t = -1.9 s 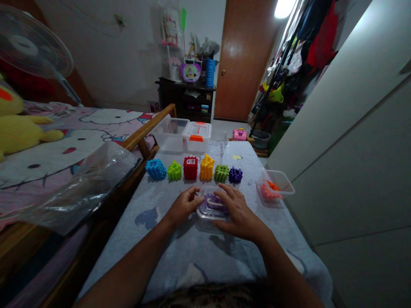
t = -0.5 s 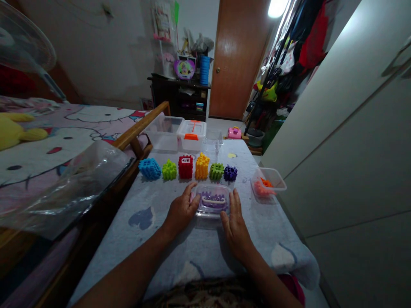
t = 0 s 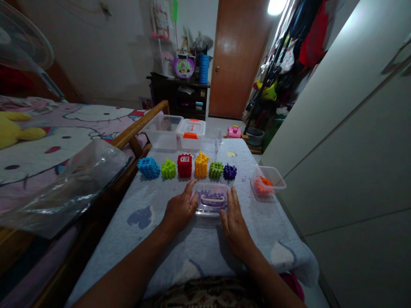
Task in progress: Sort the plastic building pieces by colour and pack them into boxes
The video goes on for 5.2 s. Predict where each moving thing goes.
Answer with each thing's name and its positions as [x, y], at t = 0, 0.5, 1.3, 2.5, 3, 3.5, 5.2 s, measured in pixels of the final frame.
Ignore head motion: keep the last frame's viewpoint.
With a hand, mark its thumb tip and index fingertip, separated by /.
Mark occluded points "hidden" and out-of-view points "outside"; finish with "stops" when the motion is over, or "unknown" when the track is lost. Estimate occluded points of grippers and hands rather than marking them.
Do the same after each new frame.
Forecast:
small clear handled box of lilac pieces: [211, 201] [211, 201] [211, 200] [209, 201] [208, 202] [245, 158] [250, 156]
left hand: [196, 194]/[196, 181] [196, 194]/[195, 181] [199, 195]/[196, 182] [194, 188]/[196, 182] [198, 183]/[202, 179] [210, 188]/[211, 187] [210, 186]/[209, 184]
right hand: [222, 211]/[229, 189] [223, 211]/[236, 189] [216, 214]/[235, 184] [216, 224]/[211, 180] [214, 198]/[214, 200] [253, 150]/[254, 155] [251, 154]/[251, 154]

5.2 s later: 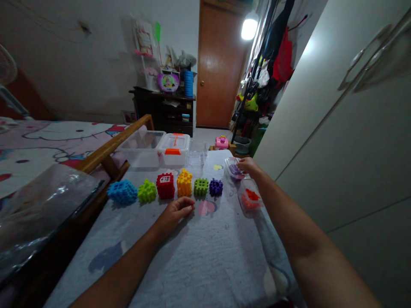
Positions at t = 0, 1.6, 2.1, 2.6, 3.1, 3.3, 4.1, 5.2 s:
clear plastic tray: [198, 157] [200, 159] [202, 150] [205, 138] [203, 210] [195, 236] [193, 242] [179, 247]
clear plastic tray lid: hidden hidden hidden [207, 136] [204, 209] [196, 235] [197, 239] [232, 240]
left hand: [194, 208]/[194, 205] [189, 203]/[189, 200] [189, 204]/[189, 200] [190, 206]/[190, 201] [162, 184]/[172, 188] [164, 195]/[174, 194] [162, 202]/[172, 198] [162, 207]/[165, 201]
right hand: [237, 166]/[237, 167] [206, 155]/[209, 156] unknown

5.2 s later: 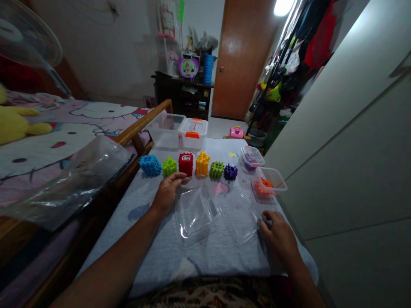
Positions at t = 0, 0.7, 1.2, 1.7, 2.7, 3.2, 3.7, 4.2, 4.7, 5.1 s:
clear plastic tray: [197, 214] [198, 212] [199, 210] [202, 208] stops
stack of dark purple building pieces: [231, 170] [231, 170] [231, 170] [231, 170] [229, 169] [229, 169] [232, 169] [234, 166] [211, 205] [213, 208]
left hand: [183, 180]/[186, 176] [180, 182]/[183, 175] [182, 185]/[185, 179] [185, 189]/[190, 179] [189, 194]/[191, 176] stops
right hand: [260, 219]/[260, 215] [246, 226]/[243, 202] [239, 218]/[242, 198] [233, 210]/[243, 195] [231, 180]/[229, 157] [232, 176]/[228, 155] [234, 174]/[230, 157] [235, 173]/[230, 157] [213, 212]/[209, 201] [216, 208]/[212, 204]

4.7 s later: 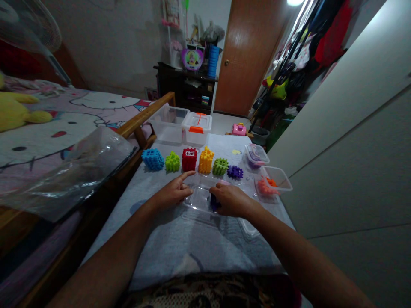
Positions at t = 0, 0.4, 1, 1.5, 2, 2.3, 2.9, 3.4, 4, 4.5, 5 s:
stack of dark purple building pieces: [235, 172] [235, 172] [233, 171] [233, 169] [231, 170] [233, 170] [203, 198] [204, 200] [207, 200] [209, 202] [209, 202]
right hand: [217, 210]/[212, 198] [219, 206]/[215, 201] [240, 180]/[238, 169] [238, 175]/[234, 164] [233, 178]/[229, 164] [235, 178]/[233, 168] [205, 208]/[201, 194] [206, 206]/[205, 196] [208, 209]/[207, 196] [218, 181]/[214, 177] [221, 173]/[219, 155]

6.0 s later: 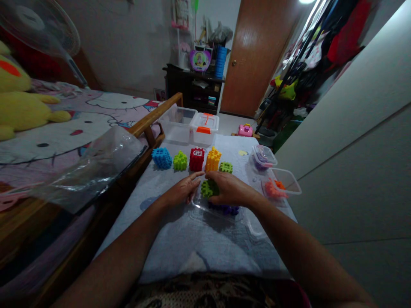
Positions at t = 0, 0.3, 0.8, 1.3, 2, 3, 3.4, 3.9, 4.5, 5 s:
clear plastic tray lid: [256, 219] [256, 219] [256, 219] [256, 219] [256, 219] [255, 215] [257, 217] [255, 215] [211, 197] [211, 196]
stack of olive green building pieces: [209, 189] [203, 192] [203, 194] stops
left hand: [202, 179]/[205, 174] [202, 180]/[204, 175] [202, 182]/[204, 175] [203, 183]/[204, 174] [203, 183]/[204, 174] [197, 187]/[197, 173] [197, 177]/[197, 173] [197, 178]/[199, 174] [195, 171]/[198, 175] [198, 181]/[198, 174]
right hand: [211, 198]/[204, 180] [203, 202]/[201, 187] [204, 202]/[204, 189] [204, 204]/[202, 189] [219, 196]/[216, 178] [250, 227]/[263, 202] [257, 227]/[267, 203] [258, 229]/[267, 200] [228, 221]/[215, 187] [232, 199]/[238, 181]

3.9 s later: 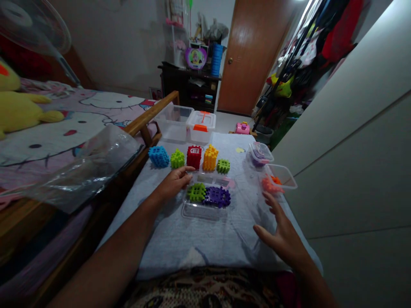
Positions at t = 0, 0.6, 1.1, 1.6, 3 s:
clear plastic tray: [207, 198] [207, 198] [207, 198] [210, 199] [248, 154]
clear plastic tray lid: [252, 210] [208, 193] [209, 192] [210, 193] [249, 149]
stack of dark purple building pieces: [223, 198] [223, 198] [223, 198] [226, 196] [262, 158]
stack of dark purple building pieces: [212, 196] [212, 196] [212, 196] [213, 195] [248, 153]
stack of olive green building pieces: [196, 192] [196, 192] [196, 192] [198, 193] [232, 146]
left hand: [195, 175]/[196, 171] [192, 168]/[196, 172] [196, 178]/[196, 171] [197, 180]/[197, 172] [225, 129]/[222, 135]
right hand: [256, 223]/[264, 194] [226, 216]/[212, 183] [229, 194]/[235, 178] [232, 191]/[237, 194] [266, 157]/[265, 157]

